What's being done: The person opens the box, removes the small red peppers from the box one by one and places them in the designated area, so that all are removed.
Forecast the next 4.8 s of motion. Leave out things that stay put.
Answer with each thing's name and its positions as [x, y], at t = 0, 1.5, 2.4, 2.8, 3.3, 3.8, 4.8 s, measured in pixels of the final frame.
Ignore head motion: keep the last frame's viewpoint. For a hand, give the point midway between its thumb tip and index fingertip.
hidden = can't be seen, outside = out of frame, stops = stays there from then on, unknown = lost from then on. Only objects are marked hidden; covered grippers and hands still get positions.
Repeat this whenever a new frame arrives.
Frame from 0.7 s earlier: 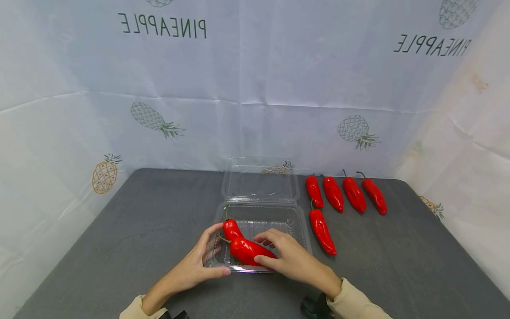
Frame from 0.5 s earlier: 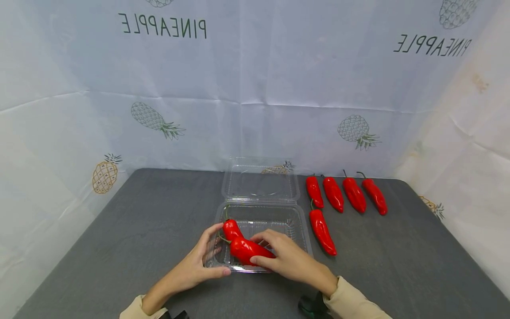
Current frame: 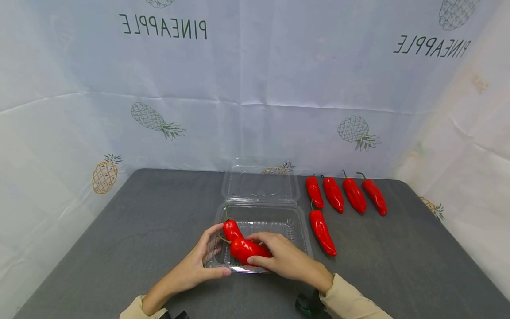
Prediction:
wide red pepper: [252, 253] [272, 232] [296, 218] [308, 219] [318, 220] [327, 218] [341, 222]
right hand: [246, 254] [267, 228] [295, 213] [307, 212] [317, 212] [327, 209] [341, 213]

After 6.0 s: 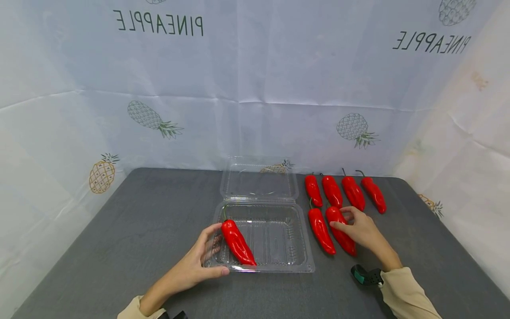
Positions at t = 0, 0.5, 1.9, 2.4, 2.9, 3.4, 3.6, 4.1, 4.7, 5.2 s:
right hand: [340, 220] [342, 222] [343, 216] [337, 215] [327, 215] [317, 218] [312, 220] [297, 227] [277, 231] [264, 237]

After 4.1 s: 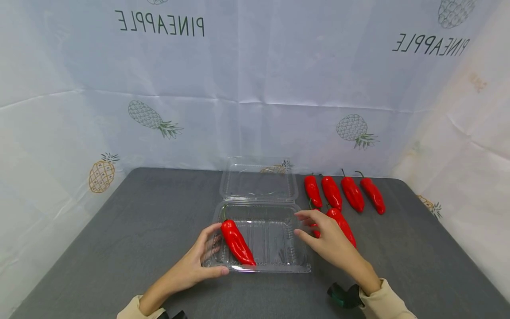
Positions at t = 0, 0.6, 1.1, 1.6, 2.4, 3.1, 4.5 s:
right hand: [296, 227] [276, 231] [263, 237] [251, 241] [237, 243] [235, 244] [244, 237]

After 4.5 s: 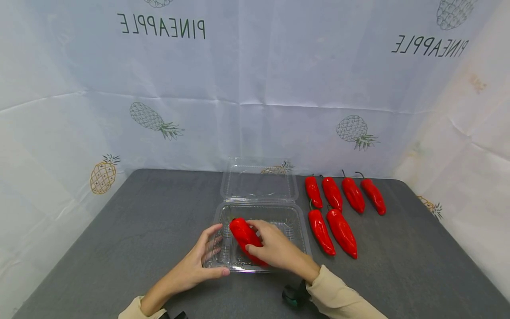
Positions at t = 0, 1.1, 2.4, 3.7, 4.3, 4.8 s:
slender red pepper: [248, 241] [269, 232] [301, 217] [347, 212] [361, 215] [365, 222]
right hand: [245, 237] [268, 226] [302, 206] [348, 204] [364, 208] [369, 215]

